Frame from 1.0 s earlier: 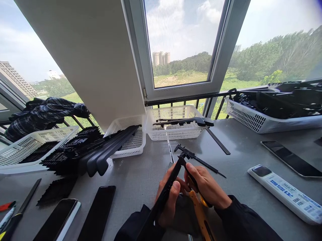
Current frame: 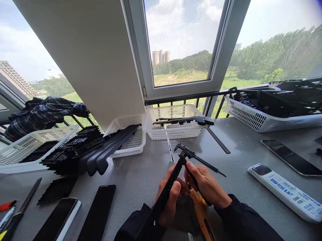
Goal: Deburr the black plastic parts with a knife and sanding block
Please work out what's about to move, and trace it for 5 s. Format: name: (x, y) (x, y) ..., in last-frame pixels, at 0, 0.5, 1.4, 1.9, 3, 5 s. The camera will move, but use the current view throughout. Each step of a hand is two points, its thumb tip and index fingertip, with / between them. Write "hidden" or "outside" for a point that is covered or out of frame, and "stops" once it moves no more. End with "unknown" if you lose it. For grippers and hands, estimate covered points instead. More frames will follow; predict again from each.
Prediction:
long black plastic trim part: (163, 199) (159, 198) (154, 196) stops
deburring knife with yellow and black handle: (194, 181) (195, 178) (195, 176) (196, 177) (192, 177) (188, 189)
left hand: (178, 179)/(182, 162) (175, 178)/(181, 162) (173, 177)/(181, 164) (174, 179)/(181, 163) (177, 179)/(180, 161) (169, 182)/(182, 182)
right hand: (186, 160)/(187, 184) (189, 159)/(188, 181) (188, 158)/(190, 180) (189, 158)/(189, 180) (185, 164)/(190, 182) (177, 179)/(181, 201)

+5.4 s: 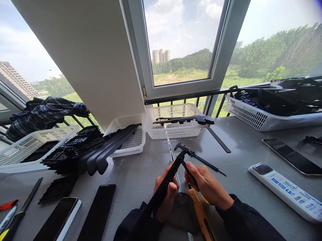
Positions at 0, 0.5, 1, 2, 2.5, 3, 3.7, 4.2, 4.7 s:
long black plastic trim part: (158, 197) (155, 196) (151, 192) (153, 192) (155, 191) (155, 192) (159, 193) stops
deburring knife with yellow and black handle: (192, 178) (201, 173) (190, 184) (190, 182) (187, 185) (190, 183) stops
left hand: (173, 184)/(181, 163) (168, 177)/(180, 166) (164, 172)/(176, 167) (165, 173)/(176, 165) (167, 175)/(178, 164) (168, 175)/(177, 163) (172, 177)/(177, 163) (175, 180)/(178, 163) unknown
right hand: (185, 161)/(189, 185) (195, 152)/(195, 173) (180, 167)/(188, 191) (182, 165)/(188, 190) (178, 171)/(185, 195) (181, 165)/(189, 191) stops

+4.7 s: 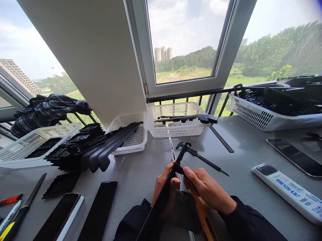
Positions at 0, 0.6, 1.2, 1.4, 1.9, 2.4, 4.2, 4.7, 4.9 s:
long black plastic trim part: (162, 192) (160, 191) (160, 190) (160, 191) (158, 190) (165, 190) (161, 183) stops
deburring knife with yellow and black handle: (192, 183) (192, 183) (193, 181) (193, 181) (191, 183) (199, 174) (196, 184) (195, 183) (198, 180)
right hand: (182, 166)/(190, 192) (182, 166)/(193, 192) (183, 164)/(193, 190) (183, 164)/(193, 190) (181, 169)/(191, 193) (188, 159)/(194, 179) (183, 168)/(198, 192) (184, 166)/(194, 192) (187, 158)/(193, 183)

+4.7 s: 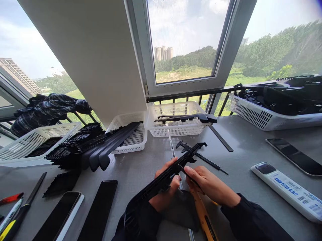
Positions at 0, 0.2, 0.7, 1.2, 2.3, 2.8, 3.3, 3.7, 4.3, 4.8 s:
right hand: (183, 165)/(194, 190) (187, 157)/(193, 182) (182, 167)/(190, 191) (181, 167)/(192, 191) (180, 172)/(196, 190) (181, 172)/(196, 191) (183, 167)/(194, 189) (181, 167)/(192, 187) (181, 167)/(187, 188) (181, 166)/(186, 188)

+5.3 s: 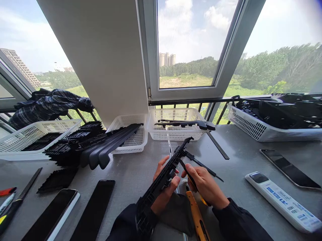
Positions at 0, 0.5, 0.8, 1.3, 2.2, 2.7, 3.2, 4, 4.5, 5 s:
long black plastic trim part: (161, 182) (170, 186) (171, 176) (154, 158) (154, 177) (154, 180) (153, 177) (149, 174) (146, 175) (144, 174)
deburring knife with yellow and black handle: (192, 181) (193, 182) (192, 181) (200, 175) (189, 187) (189, 186) (190, 185) (197, 180) stops
left hand: (177, 176)/(170, 158) (178, 179)/(178, 163) (167, 173)/(169, 169) (154, 156)/(144, 149) (166, 167)/(166, 164) (167, 169)/(166, 167) (166, 167)/(163, 166) (160, 167)/(158, 167) (154, 165)/(156, 162) (156, 162)/(161, 158)
right hand: (186, 162)/(183, 180) (186, 167)/(186, 184) (186, 167)/(184, 183) (198, 156)/(192, 164) (179, 168)/(181, 190) (179, 167)/(183, 190) (180, 166)/(184, 188) (187, 160)/(186, 173) (190, 159)/(192, 151) (184, 168)/(182, 156)

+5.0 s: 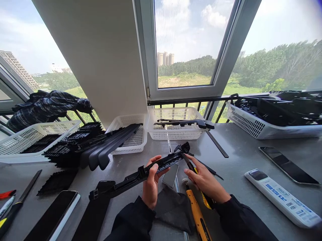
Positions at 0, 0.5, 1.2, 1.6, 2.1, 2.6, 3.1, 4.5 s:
long black plastic trim part: (144, 174) (141, 197) (165, 201) (167, 200) (164, 198) (164, 199) (164, 197) (155, 199)
deburring knife with yellow and black handle: (198, 179) (189, 185) (191, 190) (191, 189) (191, 186) stops
left hand: (156, 162)/(160, 158) (176, 175)/(176, 164) (184, 185)/(179, 164) (189, 187)/(180, 164) (179, 182)/(177, 166) (182, 182)/(179, 167) (180, 183)/(176, 165) (177, 176)/(170, 169)
right hand: (183, 167)/(182, 155) (181, 167)/(179, 173) (180, 171)/(186, 180) (179, 172)/(185, 181) (181, 170)/(187, 179) (177, 175)/(187, 185) (180, 170)/(188, 181) (177, 174)/(190, 185)

